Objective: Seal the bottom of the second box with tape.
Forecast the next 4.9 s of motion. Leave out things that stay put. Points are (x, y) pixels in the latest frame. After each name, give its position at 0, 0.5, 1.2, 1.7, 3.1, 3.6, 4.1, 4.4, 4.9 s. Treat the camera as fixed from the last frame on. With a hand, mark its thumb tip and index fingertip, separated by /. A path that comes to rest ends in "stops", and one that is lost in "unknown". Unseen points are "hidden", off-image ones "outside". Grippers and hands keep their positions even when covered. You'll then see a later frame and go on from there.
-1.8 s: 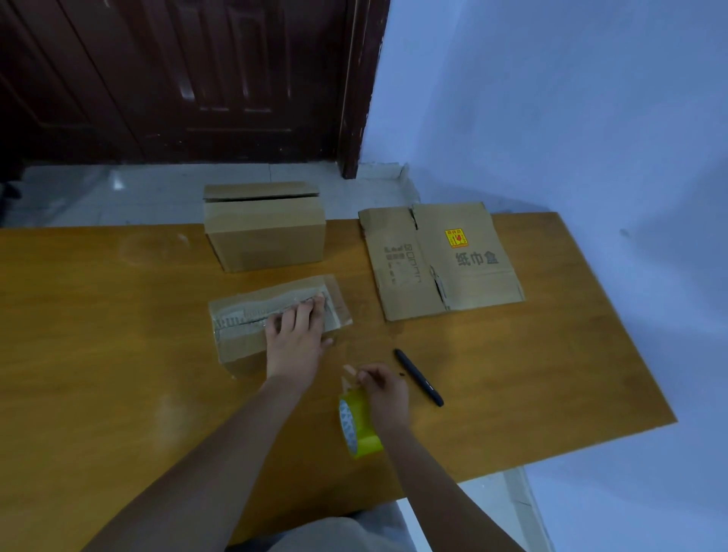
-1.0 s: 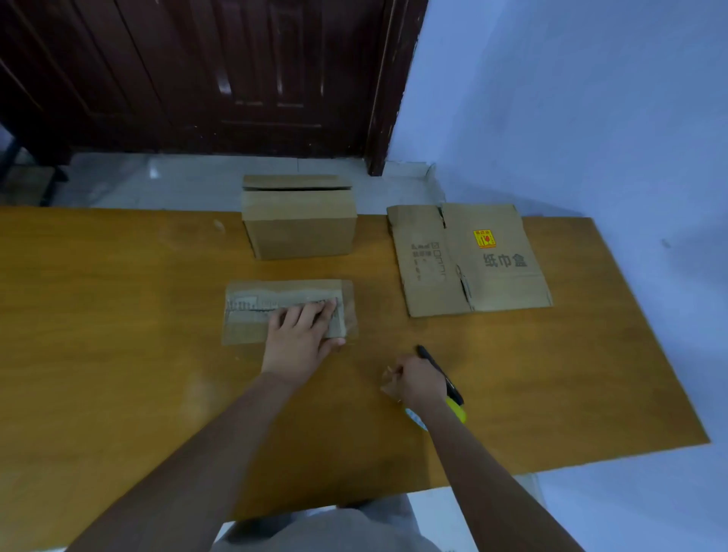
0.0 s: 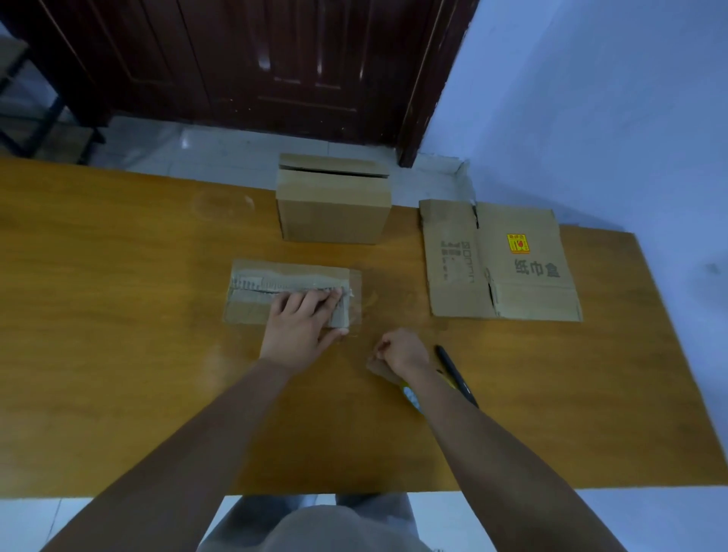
small taped cardboard box: (287, 295) (284, 295) (279, 317) stops
left hand: (344, 326)/(330, 288) (345, 327)/(332, 289) (331, 364)/(324, 319) (337, 354)/(327, 317) (335, 317)/(327, 286) (335, 316)/(328, 285) (334, 318)/(329, 287) (330, 325)/(328, 290) (334, 320)/(328, 287)
right hand: (383, 350)/(374, 352) (384, 343)/(378, 318) (357, 313)/(348, 302) (347, 314)/(338, 301) (366, 312)/(355, 303) (342, 351)/(352, 340) (346, 341)/(356, 341) (346, 343)/(358, 339) (346, 332)/(367, 318)

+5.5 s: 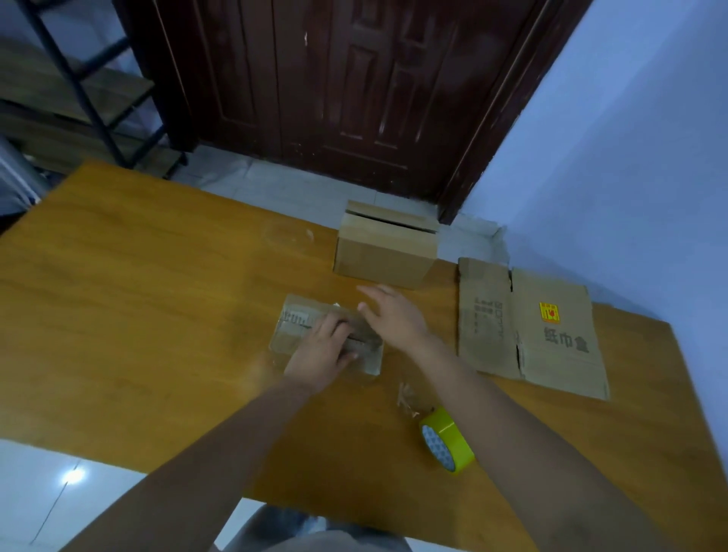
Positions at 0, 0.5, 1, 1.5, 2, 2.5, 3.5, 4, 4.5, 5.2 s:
small taped cardboard box: (328, 338) (335, 346) (324, 351) (324, 329) (326, 323) stops
yellow tape roll: (449, 440) (449, 440) (449, 440) (449, 440) (436, 436) (473, 406) (441, 381) (454, 364) (445, 387) (392, 350)
left hand: (353, 356)/(351, 332) (320, 346)/(307, 348) (369, 352)/(345, 296) (353, 367)/(359, 316) (356, 365)/(355, 321) (449, 330)/(445, 335) (444, 313)/(451, 316) (430, 278)/(439, 280) (420, 265)/(435, 267) (386, 254)/(389, 257)
right hand: (364, 300)/(361, 283) (349, 324)/(355, 316) (361, 378)/(363, 377) (418, 388)/(421, 395) (410, 386)/(415, 402) (447, 346)/(454, 365) (439, 341)/(448, 338) (438, 341)/(436, 343) (417, 331)/(424, 338) (397, 341)/(389, 338)

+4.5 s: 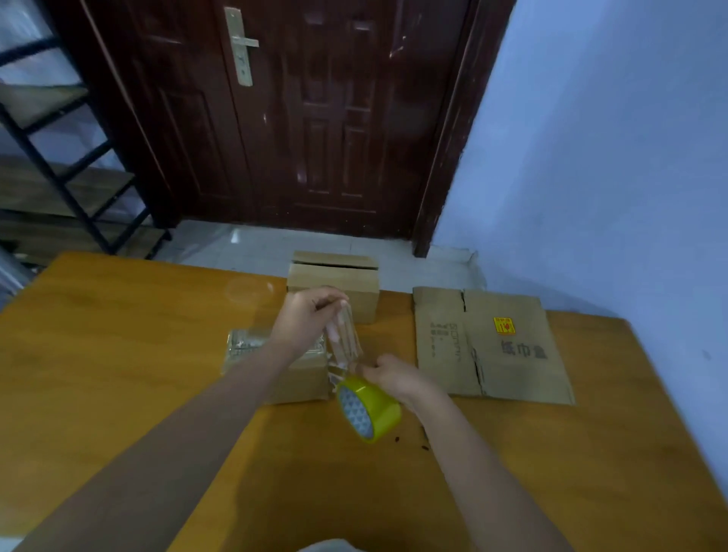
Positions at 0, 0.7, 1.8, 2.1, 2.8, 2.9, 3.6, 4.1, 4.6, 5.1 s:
yellow tape roll: (369, 409) (302, 375) (318, 405) stops
left hand: (339, 300)/(349, 300) (320, 295)/(321, 298) (324, 320)/(326, 321) (321, 318)/(325, 317) (332, 318)/(336, 318) (333, 317)/(338, 318) (332, 318)/(337, 318) (333, 320)/(336, 323) (335, 337)/(335, 341) (315, 318)/(320, 314)
right hand: (348, 360)/(365, 368) (323, 372)/(315, 371) (326, 400)/(328, 419) (322, 400)/(320, 413) stops

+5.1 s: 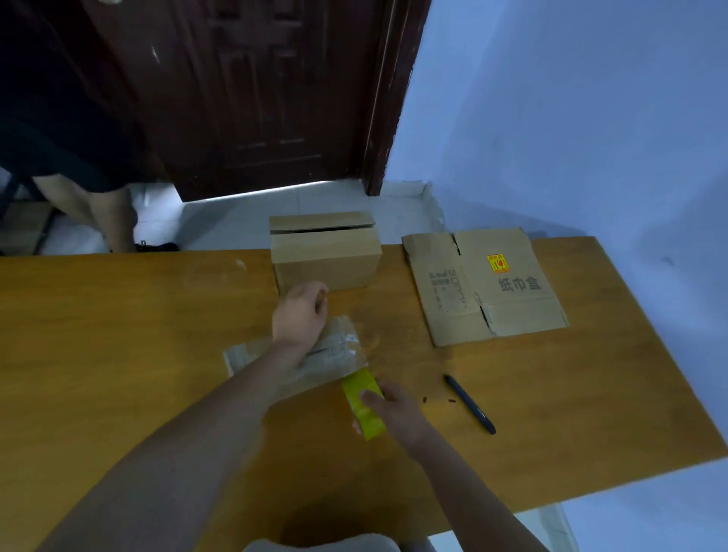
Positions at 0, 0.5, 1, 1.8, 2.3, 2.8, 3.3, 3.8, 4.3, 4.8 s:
yellow tape roll: (365, 403) (364, 405) (369, 429) (393, 415) (394, 428) (394, 441) stops
black pen-shaped cutter: (470, 404) (470, 404) (470, 404) (470, 404) (470, 404) (470, 404) (465, 398) (417, 392) (405, 388) (407, 388)
left hand: (320, 298)/(324, 291) (333, 354)/(329, 348) (333, 357)/(328, 356) (344, 365)/(335, 325) (345, 367)/(338, 326) (389, 411)/(339, 351) (393, 405)/(352, 342) stops
right hand: (360, 394)/(355, 403) (355, 395)/(353, 402) (361, 416)/(357, 428) (378, 393)/(394, 410) unknown

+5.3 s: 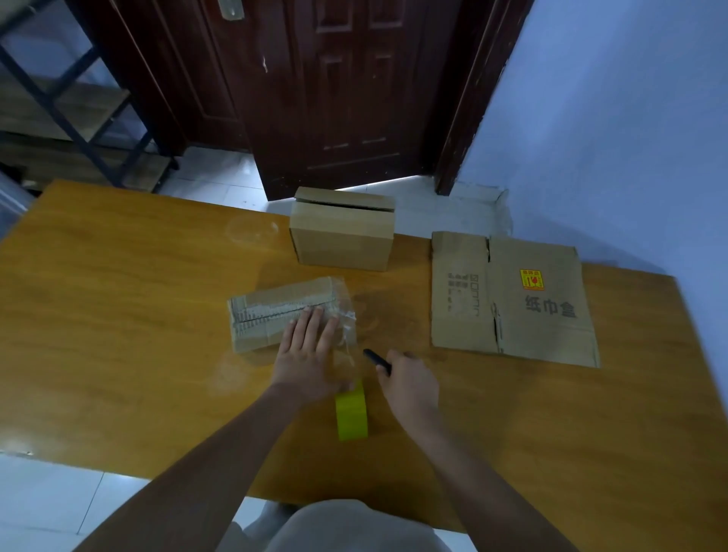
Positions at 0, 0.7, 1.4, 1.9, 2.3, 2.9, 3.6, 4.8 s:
small taped cardboard box: (283, 315) (284, 317) (286, 319) (283, 316) (286, 317) (283, 309) (270, 304) (269, 303)
yellow tape roll: (351, 412) (351, 413) (337, 414) (331, 429) (326, 432) (329, 426) (351, 424) (334, 387)
black pen-shaped cutter: (384, 365) (436, 409) stops
left hand: (358, 379)/(331, 310) (359, 379)/(331, 308) (336, 348)/(324, 328) (333, 341)/(323, 323) (332, 328)/(323, 322) (319, 346)/(317, 314) (312, 311)/(319, 298) (312, 313)/(318, 299)
right hand: (383, 360)/(390, 368) (349, 362)/(356, 361) (353, 383)/(353, 387) (355, 396)/(354, 400) (358, 400)/(357, 404) (369, 397)/(366, 399) (372, 385)/(365, 391) (352, 344)/(367, 333)

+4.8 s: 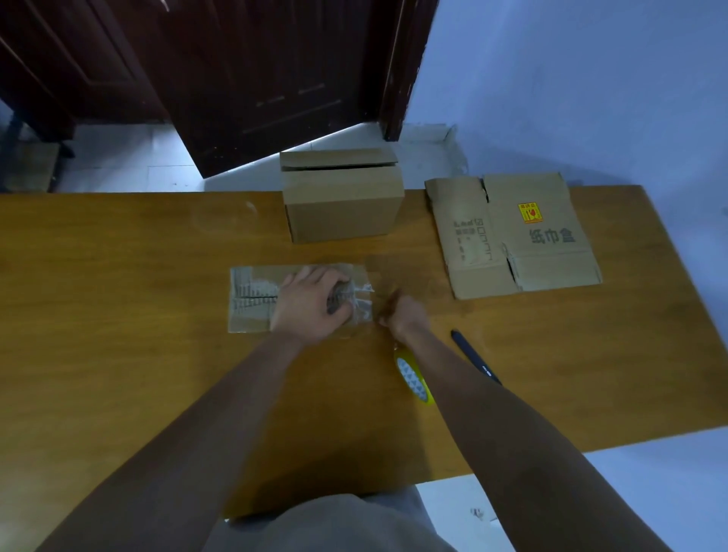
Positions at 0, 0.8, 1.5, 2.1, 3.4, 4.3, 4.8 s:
left hand: (350, 299)/(343, 280) (351, 303)/(337, 277) (348, 303)/(337, 277) (349, 303)/(337, 274) (347, 299)/(338, 271) (347, 301)/(336, 272) (280, 273)/(288, 248)
right hand: (381, 319)/(391, 303) (379, 300)/(372, 287) (370, 272)/(367, 266) (358, 268)/(361, 281) (359, 324)/(365, 326) (360, 305)/(369, 301) (366, 288)/(367, 300)

